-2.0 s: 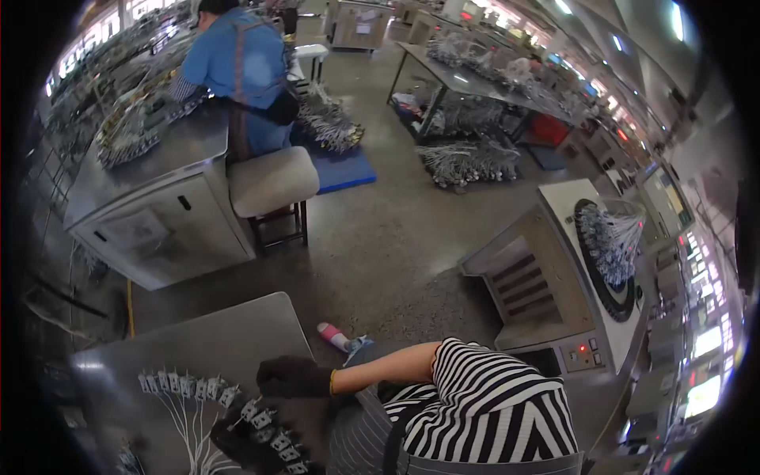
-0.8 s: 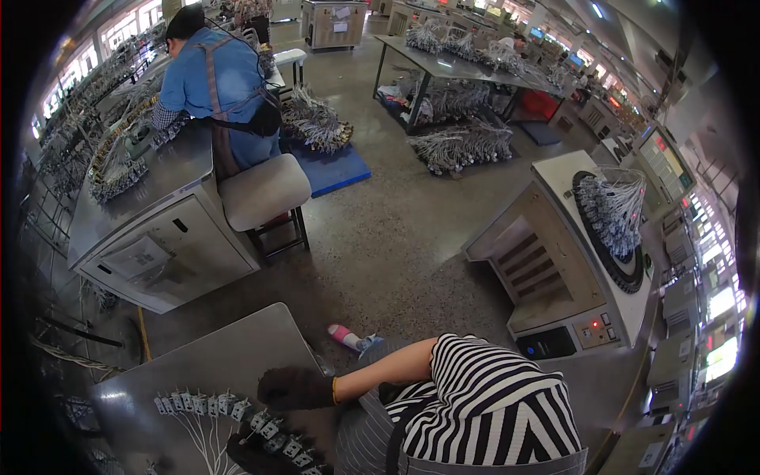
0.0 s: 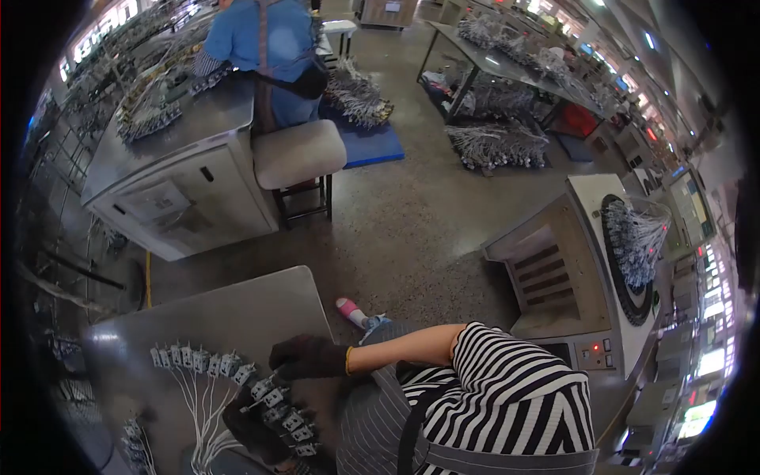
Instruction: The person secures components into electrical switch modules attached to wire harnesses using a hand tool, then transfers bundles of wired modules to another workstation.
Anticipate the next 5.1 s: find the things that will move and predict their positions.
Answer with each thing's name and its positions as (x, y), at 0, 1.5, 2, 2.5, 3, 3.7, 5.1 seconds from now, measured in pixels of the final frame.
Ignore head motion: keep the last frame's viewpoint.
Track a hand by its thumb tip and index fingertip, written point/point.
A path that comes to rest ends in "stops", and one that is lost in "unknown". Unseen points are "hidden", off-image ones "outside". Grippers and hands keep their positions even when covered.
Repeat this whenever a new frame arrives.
tied bundle of white wires with switch modules: (220, 394) (210, 404) (214, 402) (210, 411) stops
left hand: (236, 403)/(248, 392) (251, 408)/(234, 400) (238, 422)/(241, 407) (233, 408)/(237, 395) stops
right hand: (284, 376)/(277, 366) (284, 377)/(271, 369) (267, 378)/(260, 372) (260, 373)/(250, 365) (299, 369)/(287, 360) (288, 363)/(282, 356) (286, 363)/(280, 354)

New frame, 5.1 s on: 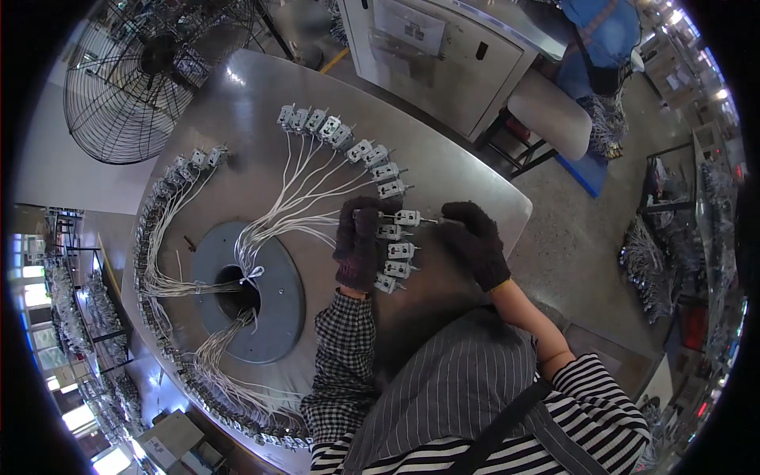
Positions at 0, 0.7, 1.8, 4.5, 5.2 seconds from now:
tied bundle of white wires with switch modules: (335, 190) (333, 190) (330, 195) (310, 191) (331, 189)
thin metal hand tool: (433, 221) (432, 220) (427, 228) hidden (434, 243)
left hand: (366, 209)/(378, 204) (354, 207)/(369, 200) (356, 224)/(369, 216) (344, 241)/(337, 219) (372, 243)/(389, 237)
right hand: (448, 226)/(447, 215) (445, 226)/(443, 218) (442, 236)/(439, 224) (451, 226)/(444, 218) (450, 251)/(444, 240)

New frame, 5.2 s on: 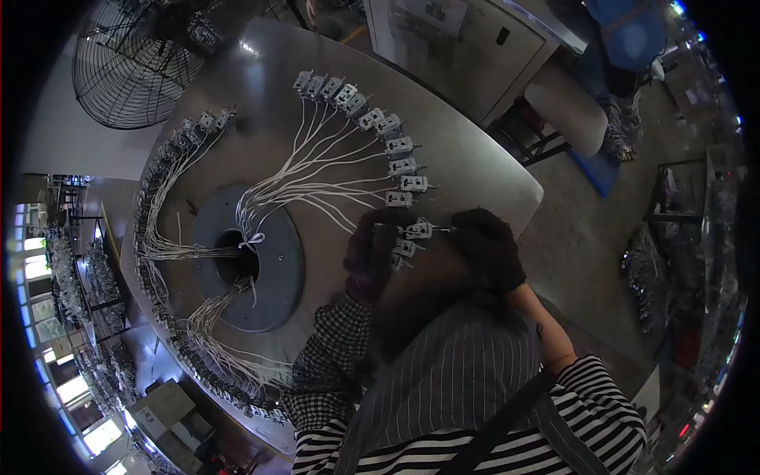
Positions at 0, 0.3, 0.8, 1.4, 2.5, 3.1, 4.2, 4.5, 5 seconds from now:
left hand: (383, 225)/(402, 218) (383, 226)/(398, 216) (372, 226)/(390, 212) (385, 227)/(398, 216) (374, 234)/(377, 219) (364, 228)/(378, 219) (385, 216)/(395, 212) (374, 218)/(387, 211) (371, 217)/(385, 208)
right hand: (463, 239)/(457, 226) (460, 232)/(455, 221) (459, 226)/(455, 214) (461, 224)/(456, 217) (457, 233)/(455, 225) (468, 246)/(467, 231) (464, 223)/(458, 216) (464, 221)/(458, 215) (459, 231)/(459, 217)

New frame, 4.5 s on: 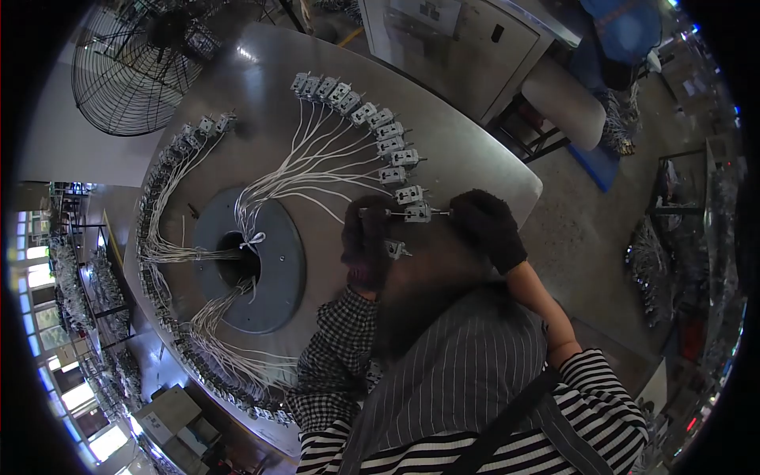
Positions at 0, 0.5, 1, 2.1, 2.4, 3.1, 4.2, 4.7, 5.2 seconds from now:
tied bundle of white wires with switch modules: (226, 365) (226, 365) (226, 365) (261, 384) (310, 359) (323, 364) (323, 344) stops
left hand: (371, 210)/(384, 203) (368, 209)/(382, 201) (365, 210)/(381, 202) (214, 325)/(200, 323) (213, 298)/(206, 299) (368, 236)/(380, 222) (383, 218)/(396, 210) stops
right hand: (462, 212)/(456, 207) (457, 222)/(457, 208) (458, 224)/(456, 210) (408, 250)/(402, 229) (421, 237)/(414, 215) (434, 231)/(422, 208) (466, 224)/(462, 212) stops

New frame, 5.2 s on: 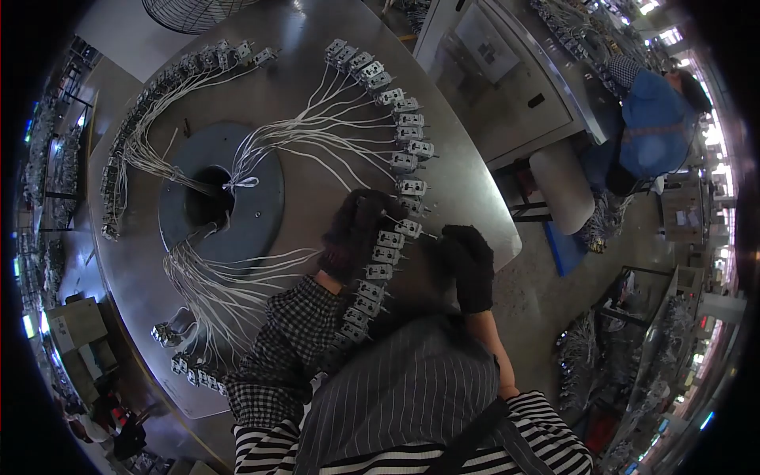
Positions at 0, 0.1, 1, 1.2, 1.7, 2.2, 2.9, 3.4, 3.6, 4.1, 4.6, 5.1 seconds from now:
tied bundle of white wires with switch modules: (354, 123) (354, 123) (335, 118) (352, 106) (565, 219) outside hidden hidden hidden hidden hidden hidden
tied bundle of white wires with switch modules: (267, 306) (267, 306) (266, 350) (267, 327) (283, 302) hidden hidden (266, 319) (260, 308) (277, 282) (317, 310) (322, 274)
left hand: (374, 198)/(387, 201) (374, 199)/(388, 202) (212, 259)/(212, 247) (203, 257)/(202, 246) (213, 228)/(207, 212) (527, 272)/(528, 266) (492, 327)/(496, 319) (347, 352)/(354, 339) (282, 342)/(288, 326) (212, 305)/(211, 294) (192, 332)/(208, 308) (362, 154)/(379, 145)
right hand: (449, 243)/(446, 235) (449, 245)/(447, 236) (356, 156)/(379, 108) (238, 172)/(239, 138) (615, 246)/(619, 251) outside outside (555, 424)/(556, 422) (473, 363)/(479, 355) (447, 301)/(461, 280) (427, 138)/(421, 134) (404, 155)/(410, 150)

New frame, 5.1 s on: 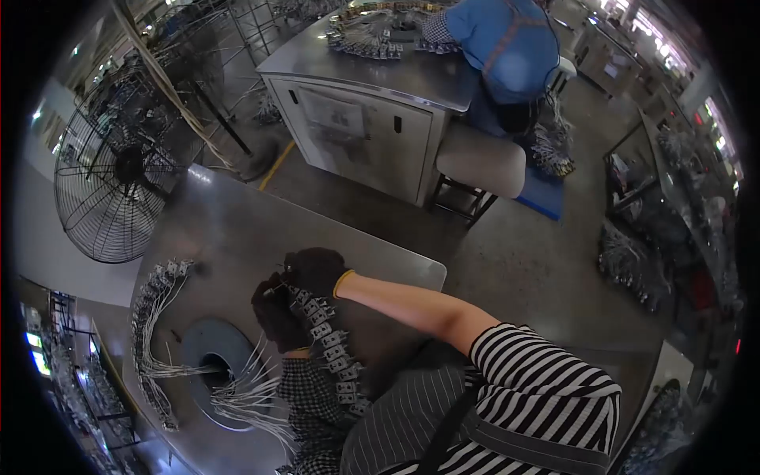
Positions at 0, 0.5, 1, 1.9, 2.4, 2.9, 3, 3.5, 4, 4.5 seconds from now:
tied bundle of white wires with switch modules: (291, 380) (279, 389) (271, 386) (270, 386) (267, 385) (269, 384) (268, 384) (267, 387) (267, 386) (262, 383)
thin metal hand tool: hidden hidden (326, 270) (331, 276) (331, 275) (334, 275) (333, 275) (335, 273) (329, 274) (340, 277)
left hand: (262, 297)/(271, 282) (287, 296)/(292, 286) (277, 294)/(287, 286) (274, 297)/(283, 287) (275, 295)/(281, 286) (275, 295)/(282, 287) (277, 294)/(283, 286) (273, 295)/(283, 287) (272, 296)/(283, 287) (276, 306)/(285, 299)
right hand: (287, 277)/(293, 268) (320, 283)/(319, 271) (338, 275)/(332, 261) (343, 272)/(338, 267) (341, 270)/(337, 263) (344, 272)/(340, 263) (341, 270)/(338, 261) (342, 264)/(342, 264) (338, 269)/(335, 263) (352, 273)/(348, 267)

